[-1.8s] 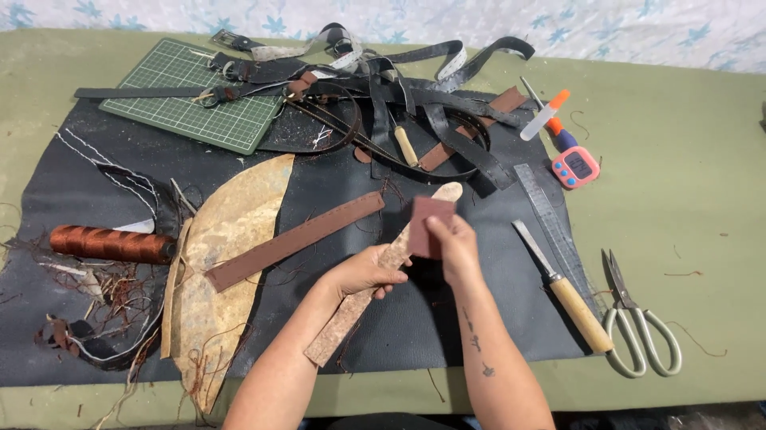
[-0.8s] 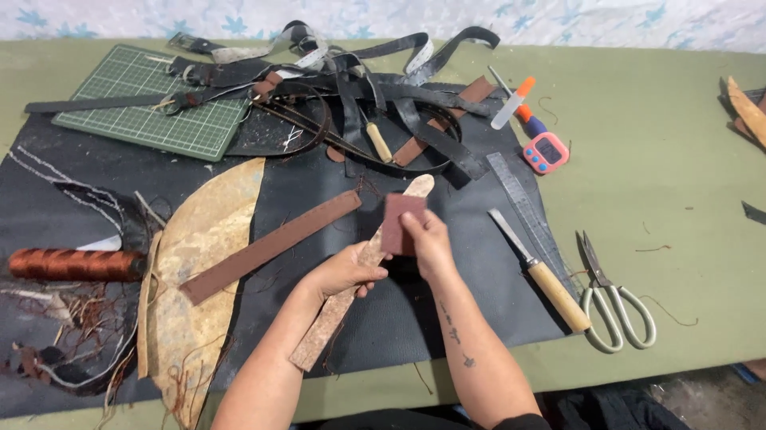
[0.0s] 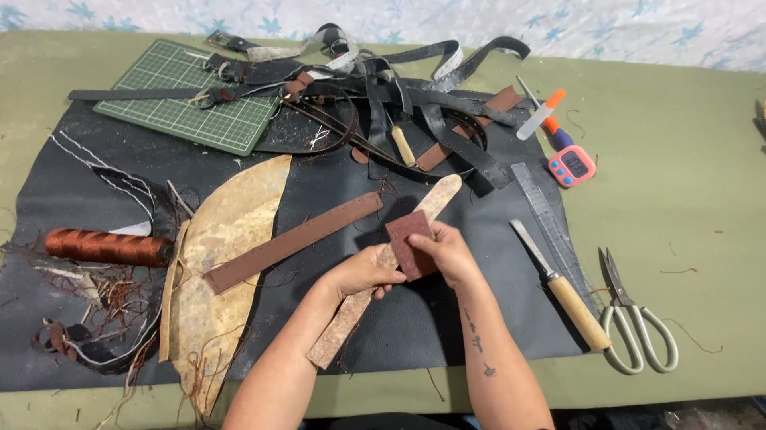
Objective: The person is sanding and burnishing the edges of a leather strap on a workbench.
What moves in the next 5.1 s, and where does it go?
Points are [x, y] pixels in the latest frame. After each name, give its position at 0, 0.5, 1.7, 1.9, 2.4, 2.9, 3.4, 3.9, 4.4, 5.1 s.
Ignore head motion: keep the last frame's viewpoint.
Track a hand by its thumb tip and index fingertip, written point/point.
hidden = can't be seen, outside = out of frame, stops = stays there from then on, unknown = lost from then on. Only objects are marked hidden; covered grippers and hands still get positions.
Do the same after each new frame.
mottled tan leather strap with rounded tip: [384, 269] [380, 267] [374, 262] [376, 264] [374, 265] [371, 269] [374, 266] [365, 257] [352, 276] [365, 305]
folded reddish-brown sandpaper: [413, 245] [414, 243] [400, 232] [428, 218] [417, 224] [403, 233] [420, 226] stops
flat chisel with wooden handle: [559, 285] [559, 285] [559, 285] [559, 285] [559, 285] [559, 285] [559, 285] [547, 279] [534, 277] [533, 283]
left hand: [407, 278]/[407, 262] [408, 276]/[409, 259] [388, 235]/[397, 226] [386, 247]/[394, 232] [390, 246]/[401, 231] [390, 255]/[399, 233] [387, 255]/[393, 231] [373, 254]/[352, 230] [333, 308]/[338, 279] [370, 340]/[373, 304]
right hand: [406, 232]/[412, 229] [411, 231]/[414, 225] [388, 247]/[410, 204] [408, 231]/[436, 198] [405, 239]/[429, 204] [397, 249]/[415, 211] [464, 240]/[496, 212] [556, 337]/[570, 299] [541, 321]/[556, 299] [512, 333]/[536, 302]

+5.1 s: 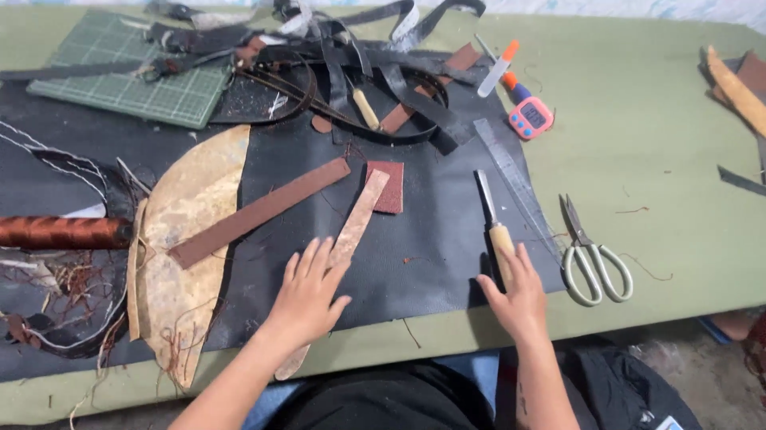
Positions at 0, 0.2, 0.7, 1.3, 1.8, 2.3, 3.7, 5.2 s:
mottled tan leather strap with rounded tip: [337, 265] [334, 265] [310, 245] [359, 258] [359, 247] stops
flat chisel with wooden handle: [498, 231] [501, 228] [520, 218] [484, 228] [397, 278] [374, 264] [366, 260] [362, 239]
left hand: [344, 297]/[344, 262] [332, 314]/[330, 280] [323, 280]/[311, 262] [383, 314]/[371, 278] [383, 307]/[367, 269] [373, 314]/[369, 271] stops
right hand: [479, 277]/[500, 247] [501, 272]/[512, 243] [531, 250]/[558, 234] [464, 248]/[492, 226] [384, 296]/[396, 273] [363, 276]/[362, 258] [360, 258]/[361, 247] [350, 244]/[343, 227]

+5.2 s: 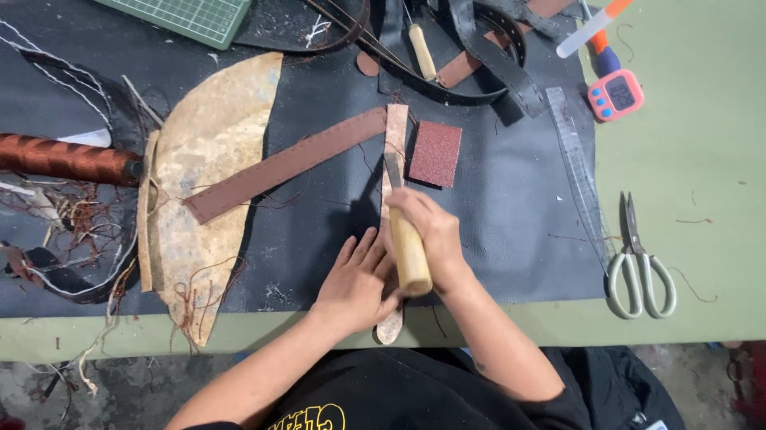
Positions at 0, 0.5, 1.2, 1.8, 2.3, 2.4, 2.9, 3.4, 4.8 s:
flat chisel with wooden handle: [402, 219] [396, 227] [406, 218] [410, 210] [409, 208] [409, 193] [412, 187] [413, 195] [409, 207]
right hand: [389, 225]/[386, 206] [388, 235]/[386, 212] [397, 219]/[396, 205] [401, 223]/[399, 198] [393, 219]/[397, 194] [395, 203]/[400, 177] [401, 200]/[402, 179] [397, 197]/[401, 177] [396, 204]/[399, 184]

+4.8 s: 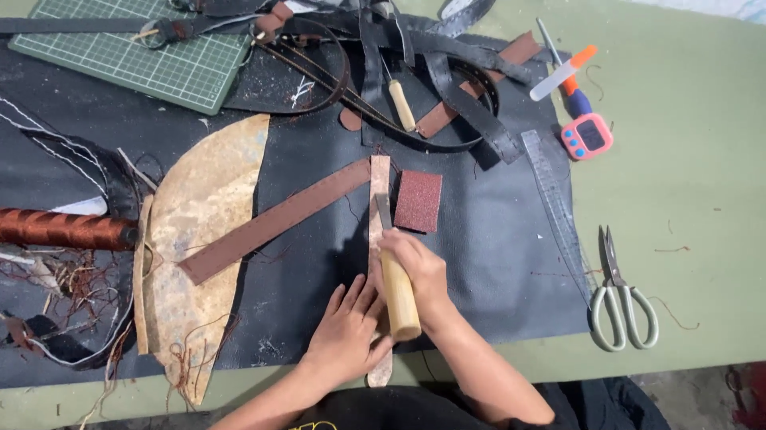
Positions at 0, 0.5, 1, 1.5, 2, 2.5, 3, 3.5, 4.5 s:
flat chisel with wooden handle: [391, 260] [393, 252] [394, 255] [392, 243] [391, 268] [391, 270] [397, 304] [401, 314] [394, 295]
right hand: [379, 257]/[381, 240] [381, 254]/[383, 234] [381, 255]/[383, 239] [388, 247]/[382, 231] [376, 271]/[378, 257] [375, 277]/[378, 262] [381, 299]/[382, 290] [382, 308]/[384, 297] [378, 293]/[379, 280]

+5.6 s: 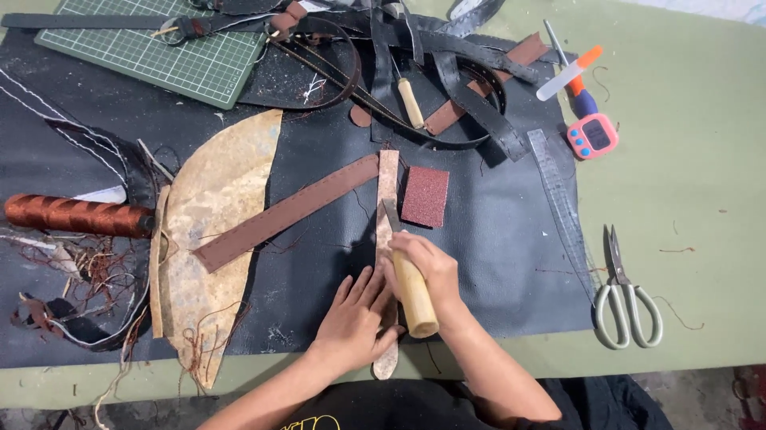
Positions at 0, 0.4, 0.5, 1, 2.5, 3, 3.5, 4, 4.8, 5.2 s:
flat chisel with wooden handle: [402, 263] [405, 272] [404, 264] [413, 290] [409, 303] [405, 293] [402, 284] [400, 266] [402, 290] [396, 258]
right hand: [385, 263]/[391, 248] [388, 275]/[390, 262] [388, 263]/[393, 250] [393, 280]/[399, 273] [390, 293]/[394, 285] [387, 288]/[390, 279] [384, 281]/[389, 270] [386, 271]/[388, 254] [385, 283]/[387, 271] [380, 256]/[384, 245]

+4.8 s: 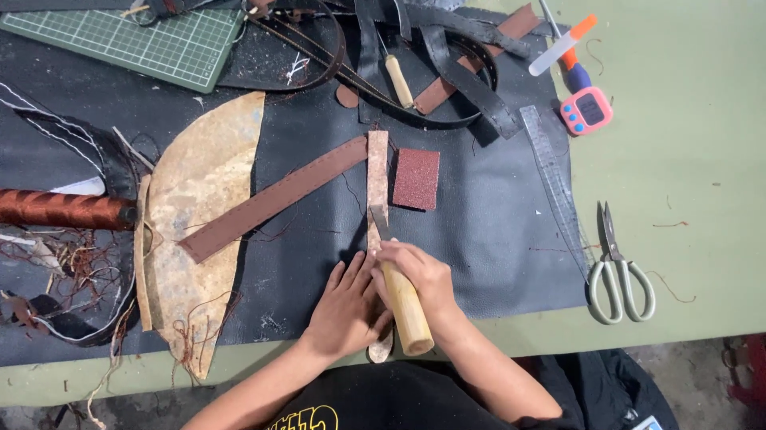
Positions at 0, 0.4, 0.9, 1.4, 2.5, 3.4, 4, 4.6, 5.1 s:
flat chisel with wooden handle: [394, 274] [387, 242] [390, 241] [395, 261] [397, 269] [398, 246] [407, 259] [396, 268] [397, 277]
right hand: [376, 267]/[377, 255] [370, 241]/[374, 229] [376, 242]/[377, 227] [375, 256]/[380, 245] [380, 264]/[382, 251] [381, 240]/[384, 233] [386, 251]/[392, 244] [380, 264]/[379, 258] [381, 270]/[378, 262]

